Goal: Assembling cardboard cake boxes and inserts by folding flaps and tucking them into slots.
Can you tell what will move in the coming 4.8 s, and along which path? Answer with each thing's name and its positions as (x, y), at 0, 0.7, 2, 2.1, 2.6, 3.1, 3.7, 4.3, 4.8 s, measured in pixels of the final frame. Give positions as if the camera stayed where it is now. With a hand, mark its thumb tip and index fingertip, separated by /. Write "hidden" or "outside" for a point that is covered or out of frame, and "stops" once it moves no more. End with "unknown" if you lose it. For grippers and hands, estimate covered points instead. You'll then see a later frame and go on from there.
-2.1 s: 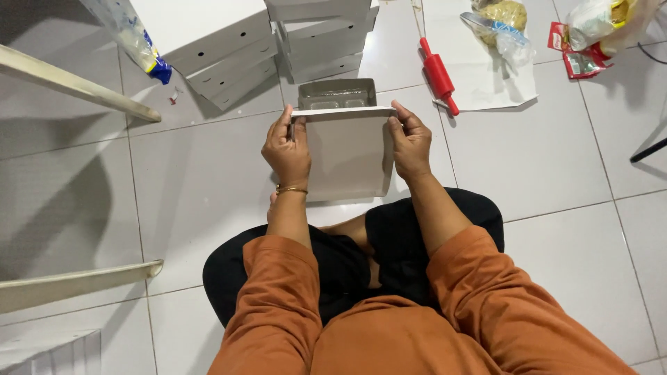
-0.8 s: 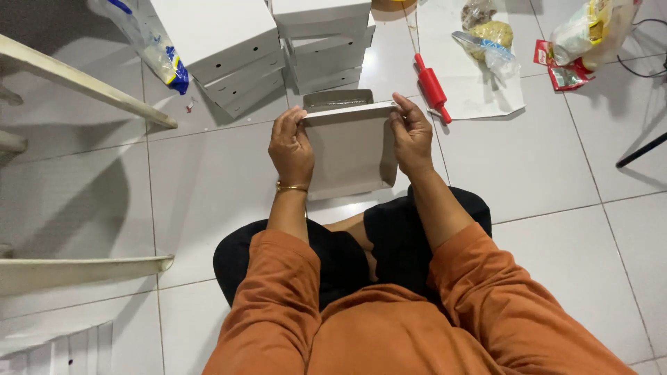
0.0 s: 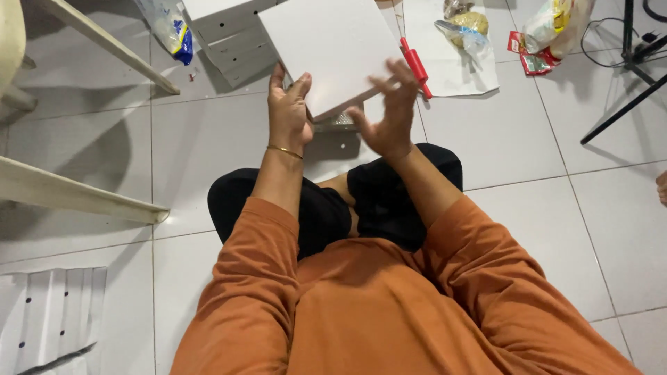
white cardboard box lid: (331, 52) (354, 67) (311, 51) (313, 56) (325, 72) (331, 87) (329, 86) (329, 98) (333, 98)
left hand: (307, 76)/(287, 58) (306, 58)/(287, 69) (270, 94)/(260, 73) (273, 99)/(263, 78) (286, 100)/(277, 82) (282, 105)/(281, 85) (285, 100)/(271, 81) (295, 103)/(292, 82) (305, 109)/(296, 83)
right hand: (347, 108)/(369, 76) (401, 46)/(403, 57) (344, 99)/(352, 102) (344, 102)/(355, 106) (345, 112)/(357, 117) (376, 66)/(380, 58) (382, 79)/(378, 78) (360, 76)/(365, 62) (373, 53)/(366, 54)

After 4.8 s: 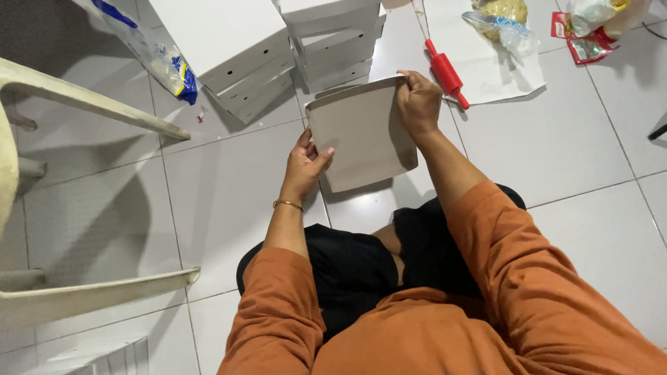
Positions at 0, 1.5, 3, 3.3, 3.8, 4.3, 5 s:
white cardboard box lid: (362, 133) (355, 102) (359, 123) (357, 122) (359, 128) (373, 108) (368, 138)
left hand: (332, 150)/(319, 122) (299, 140)/(303, 118) (331, 143)/(323, 130) (334, 147)/(328, 133) (335, 148)/(328, 134) (353, 159)/(350, 143) (311, 148)/(314, 145)
right hand: (403, 77)/(396, 78) (397, 115)/(403, 101) (367, 115)/(367, 99) (357, 115)/(355, 104) (354, 123)/(353, 100) (351, 153)/(353, 148) (404, 142)/(413, 121)

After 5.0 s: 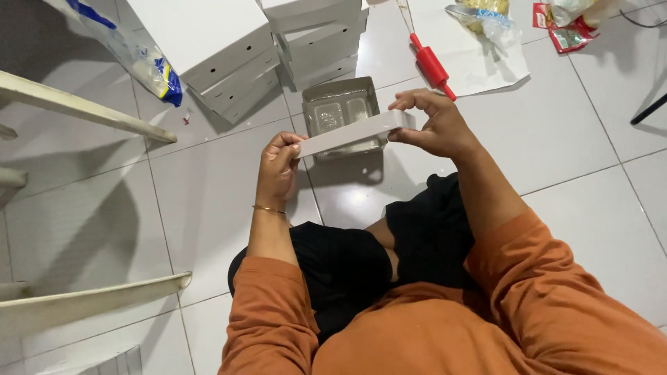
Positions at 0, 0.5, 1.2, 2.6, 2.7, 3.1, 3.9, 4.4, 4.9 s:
white cardboard box lid: (354, 133) (360, 145) (346, 151) (332, 103) (334, 102) (328, 112) (315, 126) (314, 117) (310, 127)
left hand: (298, 146)/(301, 142) (341, 154)/(343, 151) (336, 152)/(335, 149) (356, 127)/(359, 125) (357, 129)/(358, 122) (343, 125)/(349, 122) (334, 121)/(332, 122) (333, 118)/(336, 121) (332, 120)/(329, 120)
right hand: (390, 136)/(398, 114) (356, 162)/(358, 145) (341, 164)/(339, 149) (359, 135)/(366, 111) (358, 138)/(366, 110) (361, 124)/(358, 101) (335, 135)/(340, 118) (336, 129)/(341, 119) (338, 128)/(341, 119)

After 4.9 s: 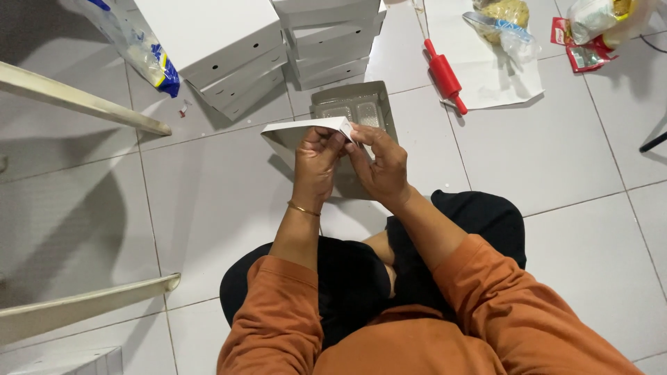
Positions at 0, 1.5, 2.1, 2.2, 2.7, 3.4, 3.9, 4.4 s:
white cardboard box lid: (318, 140) (317, 137) (308, 136) (308, 137) (344, 109) (342, 119) (350, 153) (349, 151)
left hand: (341, 133)/(337, 132) (333, 137)/(333, 135) (333, 139)/(331, 137) (334, 137)/(333, 136) (341, 139)/(341, 143) (356, 150)/(356, 137) (298, 134)/(300, 130) (288, 124)/(297, 118)
right hand: (348, 144)/(352, 135) (337, 142)/(342, 139) (337, 146)/(339, 139) (337, 146)/(338, 138) (349, 168)/(359, 125) (363, 151)/(361, 147) (406, 118)/(423, 91) (396, 138)/(389, 139)

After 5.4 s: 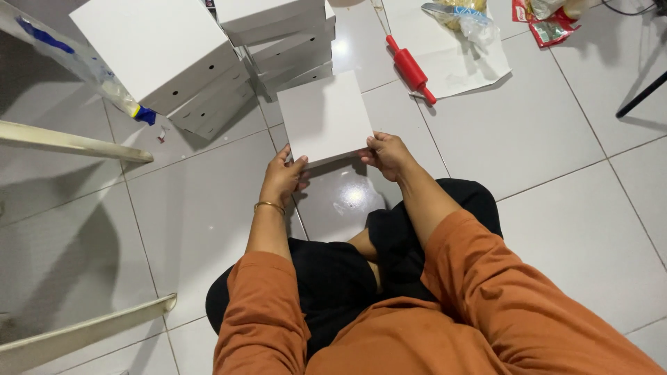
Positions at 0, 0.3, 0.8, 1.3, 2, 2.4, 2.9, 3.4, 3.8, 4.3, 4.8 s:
white cardboard box lid: (325, 118) (325, 120) (326, 115) (328, 115) (336, 117) (334, 120) (318, 123) (315, 118) (310, 117) (270, 100) (295, 171)
white cardboard box lid: (269, 10) (269, 10) (269, 10) (269, 10) (269, 10) (269, 10) (269, 10) (269, 10) (269, 10) outside outside
cardboard box base with plastic insert: (276, 32) (276, 32) (276, 32) (276, 32) (276, 32) (276, 32) (276, 32) (276, 32) (276, 32) (264, 17) (303, 27)
left hand: (306, 158)/(289, 147) (298, 155)/(288, 146) (301, 155)/(293, 145) (308, 158)/(293, 146) (312, 166)/(303, 153) (312, 168)/(303, 155) (316, 165)/(299, 159) (312, 163)/(297, 160) (304, 160)/(290, 155) (305, 146)/(290, 140) (293, 133)/(284, 122)
right hand: (369, 138)/(366, 135) (364, 141)/(364, 138) (368, 139)/(369, 137) (374, 138)/(374, 136) (384, 140)/(382, 137) (381, 144)/(379, 139) (371, 145)/(369, 142) (368, 145)/(370, 135) (366, 140)/(368, 133) outside (366, 0)/(360, 20)

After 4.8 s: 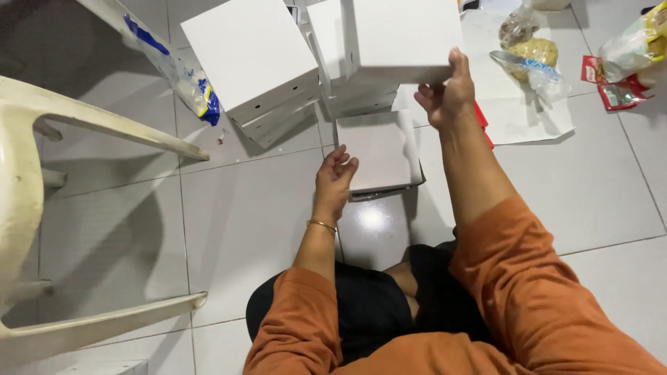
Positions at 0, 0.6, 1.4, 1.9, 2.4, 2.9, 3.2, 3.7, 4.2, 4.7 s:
white cardboard box lid: (406, 29) (371, 146) (378, 147) (332, 138) (295, 124) (302, 127) (321, 150) (365, 171) (372, 189) hidden
cardboard box base with plastic insert: (402, 71) (378, 168) (426, 202) (426, 202) (382, 155) (405, 156) (489, 140) (388, 166) (388, 150) (414, 168)
left hand: (355, 161)/(345, 148) (353, 167)/(334, 165) (329, 181)/(337, 147) (293, 186)/(285, 169) (263, 181)/(273, 172) (268, 185)/(266, 169) (286, 183)/(269, 174) (343, 170)/(314, 152) (328, 173)/(317, 142) (342, 180)/(334, 144)
right hand: (456, 49)/(442, 65) (412, 170)/(413, 165) (422, 171)/(424, 150) (416, 131)/(424, 115) (367, 186)/(362, 155) (398, 174)/(401, 182) (452, 155)/(452, 162) (383, 193)/(376, 194) (409, 186)/(415, 158) (436, 115)/(446, 85)

